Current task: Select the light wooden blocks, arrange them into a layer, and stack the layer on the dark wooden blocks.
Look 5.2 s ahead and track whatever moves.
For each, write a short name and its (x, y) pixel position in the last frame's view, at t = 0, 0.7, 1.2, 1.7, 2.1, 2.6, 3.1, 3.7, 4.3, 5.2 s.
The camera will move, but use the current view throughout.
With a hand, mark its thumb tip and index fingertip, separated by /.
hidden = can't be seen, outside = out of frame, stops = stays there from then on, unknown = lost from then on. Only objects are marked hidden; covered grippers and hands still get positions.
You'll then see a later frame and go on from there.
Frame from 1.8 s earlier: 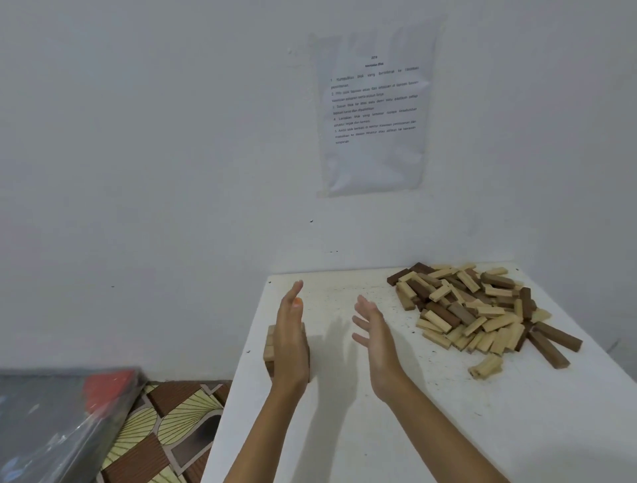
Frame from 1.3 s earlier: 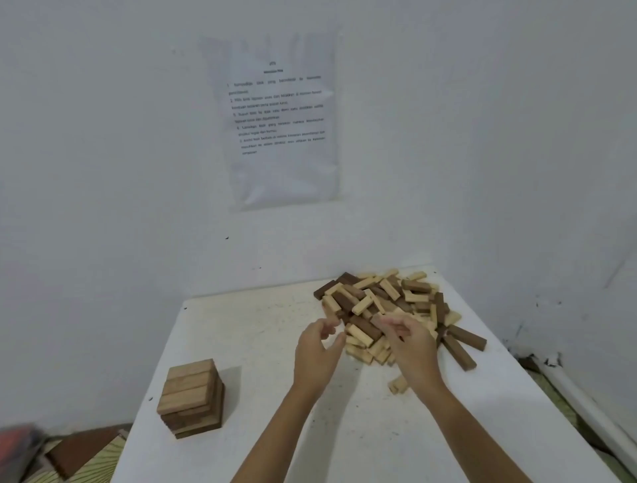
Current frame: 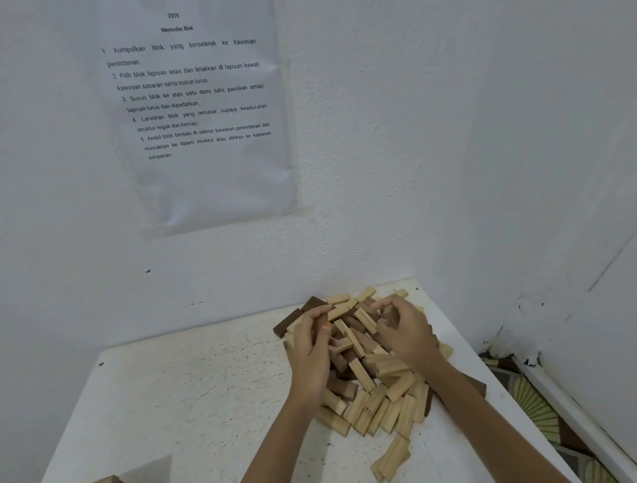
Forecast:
reddish-brown wooden block: (320, 327) (322, 322) (296, 389) outside outside outside outside outside outside outside
tan wooden block: hidden (367, 295) (326, 382) outside outside outside outside outside outside outside
pale greyish wooden block: (390, 317) (383, 299) (344, 379) outside outside outside outside outside outside outside
left hand: (325, 324)/(337, 308) (324, 321)/(336, 304) (299, 379)/(294, 352) outside/(263, 482) outside outside outside outside outside outside
right hand: (382, 322)/(373, 310) (359, 305)/(368, 293) (314, 371)/(320, 363) outside outside outside/(320, 482) outside outside outside outside

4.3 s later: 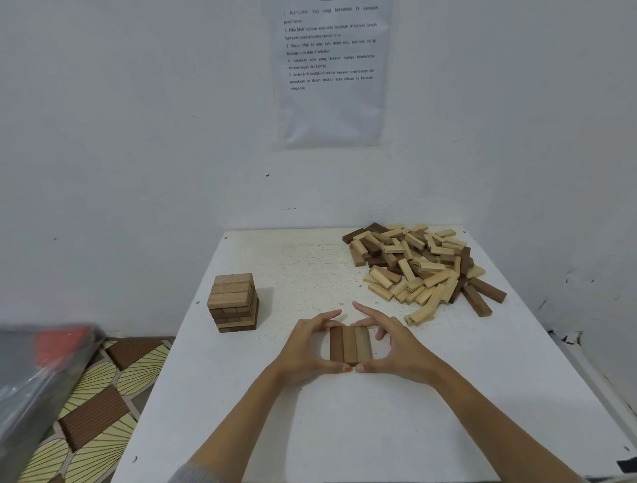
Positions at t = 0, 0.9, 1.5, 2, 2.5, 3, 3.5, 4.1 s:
reddish-brown wooden block: (336, 345) (297, 312) (225, 286) (204, 280) (211, 281) stops
tan wooden block: (350, 345) (312, 312) (243, 284) (220, 280) (226, 282) stops
pale greyish wooden block: (363, 345) (327, 311) (257, 282) (233, 279) (239, 281) stops
left hand: (349, 369)/(340, 311) (309, 337)/(301, 276) (238, 309)/(231, 253) (214, 303)/(212, 252) (219, 304)/(218, 256) (220, 305)/(224, 258) (221, 306)/(228, 259) (222, 307)/(230, 259)
right hand: (354, 369)/(354, 302) (320, 337)/(321, 273) (248, 308)/(252, 254) (220, 299)/(228, 252) (227, 300)/(234, 256) stops

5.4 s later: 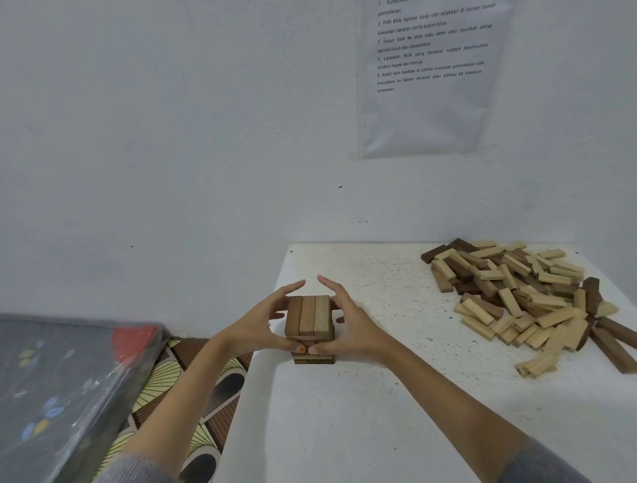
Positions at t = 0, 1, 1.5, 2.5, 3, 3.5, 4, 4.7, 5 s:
darker brown wooden block: (614, 352) (614, 352) (614, 352) (614, 352) (614, 352) (614, 343) (613, 335) (596, 279) (581, 258)
left hand: (303, 348)/(305, 285) (304, 348)/(306, 289) (303, 350)/(306, 293) (286, 296)/(282, 265) (397, 257)/(412, 245) (519, 297)/(529, 291) (502, 280)/(492, 267) (487, 262)/(466, 258) (495, 266)/(472, 248)
right hand: (310, 349)/(320, 278) (309, 350)/(323, 281) (309, 350)/(323, 282) (319, 322)/(334, 271) (456, 272)/(428, 271) (597, 323)/(588, 313) (597, 352)/(600, 328) (585, 281)/(575, 267) (561, 260)/(558, 247)

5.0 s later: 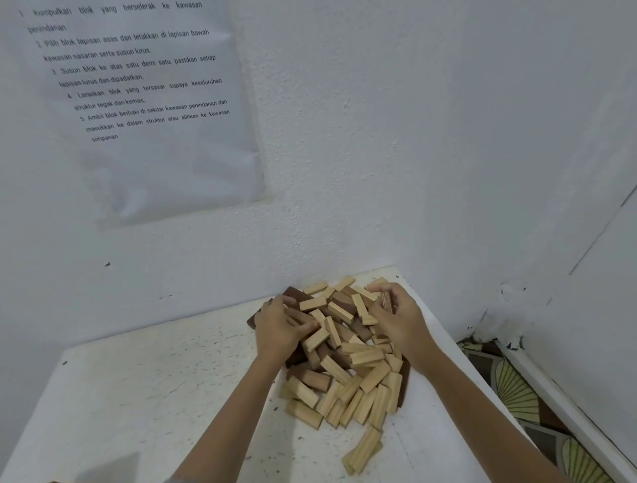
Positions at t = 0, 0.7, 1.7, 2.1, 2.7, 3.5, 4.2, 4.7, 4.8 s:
light brown wooden block: (297, 316) (290, 296) (264, 368) outside outside outside outside outside outside
brown wooden block: (344, 301) hidden (295, 352) (279, 466) outside outside outside stops
darker brown wooden block: (386, 302) hidden hidden hidden hidden outside outside stops
left hand: (321, 320)/(297, 302) (302, 307)/(298, 277) (264, 342)/(264, 328) (244, 453)/(242, 437) outside outside outside outside outside
right hand: (373, 305)/(367, 290) (339, 291)/(354, 297) (289, 323)/(278, 340) (265, 431)/(265, 442) (267, 478)/(264, 482) outside outside/(304, 471) outside outside

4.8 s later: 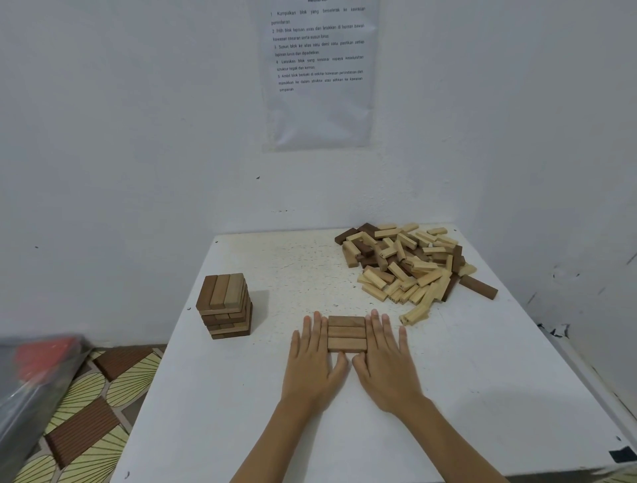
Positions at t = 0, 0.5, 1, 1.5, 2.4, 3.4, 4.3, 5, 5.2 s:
left hand: (344, 352)/(323, 310) (343, 352)/(322, 311) (343, 355)/(324, 306) (343, 351)/(344, 329) (344, 351)/(321, 304) (340, 353)/(322, 311) (344, 351)/(336, 332) (342, 355)/(338, 309) (344, 354)/(336, 302)
right hand: (362, 339)/(375, 333) (357, 351)/(371, 323) (362, 348)/(371, 309) (357, 350)/(354, 330) (358, 350)/(371, 307) (357, 353)/(370, 319) (356, 351)/(353, 332) (355, 354)/(355, 311) (355, 354)/(356, 308)

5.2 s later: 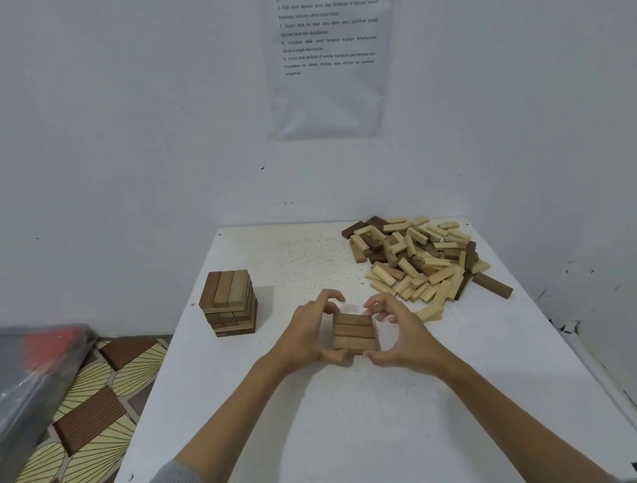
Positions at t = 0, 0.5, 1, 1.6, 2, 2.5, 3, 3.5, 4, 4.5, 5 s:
light brown wooden block: (354, 345) (293, 307) (216, 292) stops
brown wooden block: (353, 332) (292, 293) (218, 279) stops
darker brown wooden block: (352, 320) (291, 280) (219, 267) stops
left hand: (352, 355)/(345, 301) (286, 320)/(275, 260) (211, 303)/(203, 254) (211, 300)/(206, 256) (212, 301)/(206, 259) (209, 303)/(207, 253) (173, 275)/(194, 266) (183, 272)/(208, 261) (184, 270)/(216, 265) (187, 271)/(222, 267) (181, 273)/(212, 265)
right hand: (363, 355)/(365, 308) (307, 318)/(310, 268) (225, 302)/(231, 255) (228, 298)/(236, 256) (227, 298)/(235, 257) (225, 304)/(237, 254) (259, 274)/(244, 270) (239, 264)/(240, 266) (237, 268)/(255, 262) (236, 267)/(241, 268) (236, 267)/(242, 267)

